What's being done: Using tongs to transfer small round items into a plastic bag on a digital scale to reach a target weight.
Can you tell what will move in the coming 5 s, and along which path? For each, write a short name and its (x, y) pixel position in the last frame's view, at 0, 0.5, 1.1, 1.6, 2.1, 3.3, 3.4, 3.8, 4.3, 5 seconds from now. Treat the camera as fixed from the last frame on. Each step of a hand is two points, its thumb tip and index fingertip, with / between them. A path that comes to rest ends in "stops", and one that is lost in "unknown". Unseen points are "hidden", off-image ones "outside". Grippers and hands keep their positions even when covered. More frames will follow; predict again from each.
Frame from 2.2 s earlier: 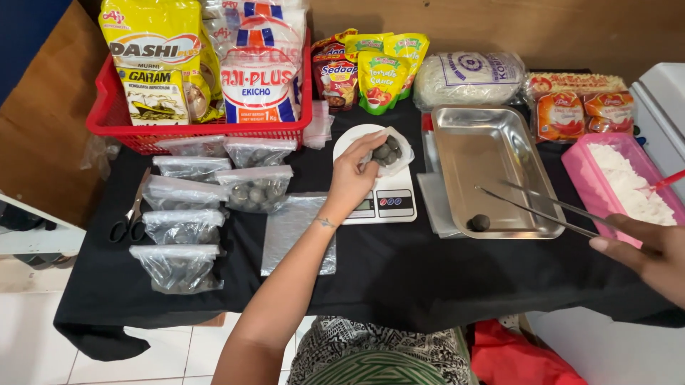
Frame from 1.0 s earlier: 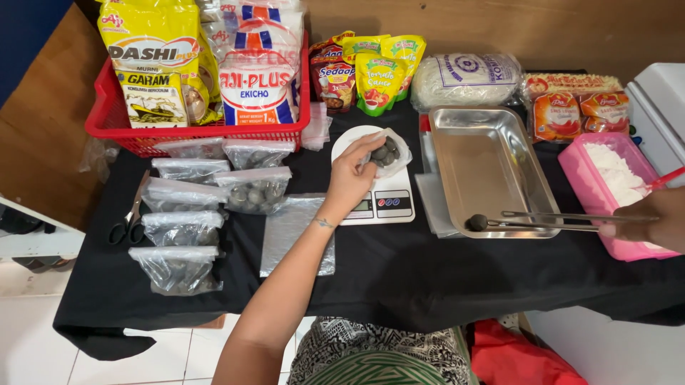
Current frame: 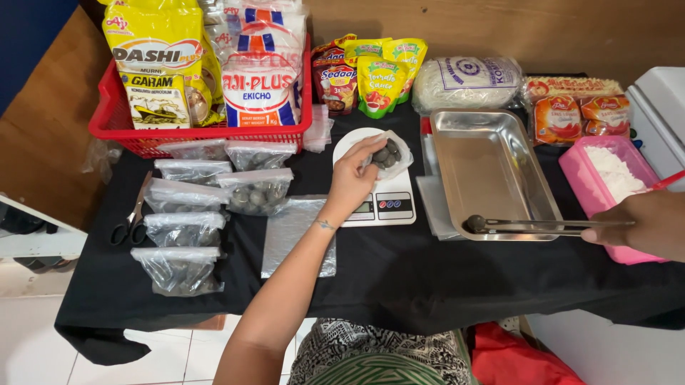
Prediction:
metal tongs: (554, 227) (559, 223) (548, 211) (496, 177) (457, 170) (522, 179) (510, 172) (501, 174) (504, 187) (504, 187)
clear plastic bag of dark balls: (390, 155) (390, 155) (390, 156) (388, 156) (387, 156) (387, 156) (388, 156) (387, 155) (384, 150) (373, 140)
small dark ball: (474, 225) (477, 225) (474, 203) (416, 162) (391, 157) hidden hidden hidden hidden hidden
left hand: (370, 168)/(387, 143) (370, 169)/(388, 142) (371, 170)/(387, 144) (371, 170)/(389, 144) (370, 169)/(388, 144) (369, 169)/(386, 143) (370, 169)/(385, 142) (370, 168)/(385, 141) (364, 155)/(382, 134) (359, 129)/(373, 105)
right hand: (577, 231)/(600, 236) (584, 230)/(600, 226) (580, 221)/(592, 202) (533, 193)/(537, 173) (489, 188)/(496, 173) (525, 187)/(545, 181) (517, 198)/(531, 186) (505, 199)/(523, 198) (469, 178)/(488, 160) (383, 132)/(389, 113)

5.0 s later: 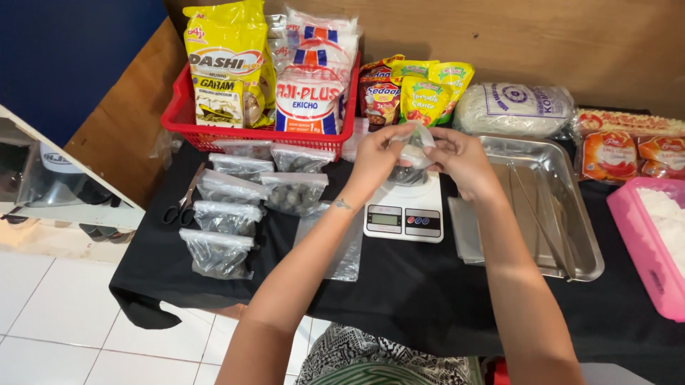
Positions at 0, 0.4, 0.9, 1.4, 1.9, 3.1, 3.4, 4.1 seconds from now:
clear plastic bag of dark balls: (411, 156) (407, 155) (409, 153) (407, 153) (407, 147) (420, 135) (428, 137) (422, 120)
left hand: (399, 144)/(415, 122) (396, 137)/(411, 123) (425, 189)/(409, 150) (409, 159)/(400, 147) (399, 143)/(396, 134) (406, 94)/(393, 88) (411, 85)/(407, 86) (414, 63)/(396, 69)
right hand: (422, 149)/(430, 132) (429, 138)/(432, 126) (432, 136)/(431, 134) (429, 136)/(430, 129) (434, 125)/(430, 123) (472, 88)/(464, 84) (477, 85)/(464, 84) (479, 62)/(478, 62)

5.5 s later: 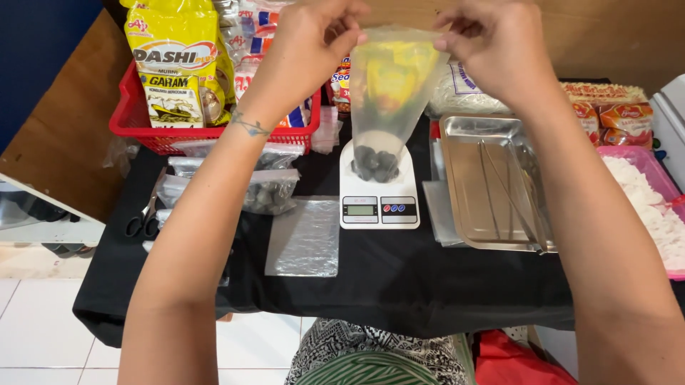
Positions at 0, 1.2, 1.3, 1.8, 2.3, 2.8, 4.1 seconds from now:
left hand: (364, 36)/(367, 19) (393, 176)/(382, 146) (393, 175)/(381, 147) (376, 132)/(376, 140) (362, 122)/(367, 117) (362, 123)/(366, 116) (373, 99)/(369, 81)
right hand: (437, 40)/(437, 25) (385, 156)/(411, 89) (381, 164)/(394, 126) (389, 125)/(391, 130) (423, 125)/(408, 132) (428, 126)/(414, 132) (416, 82)/(415, 95)

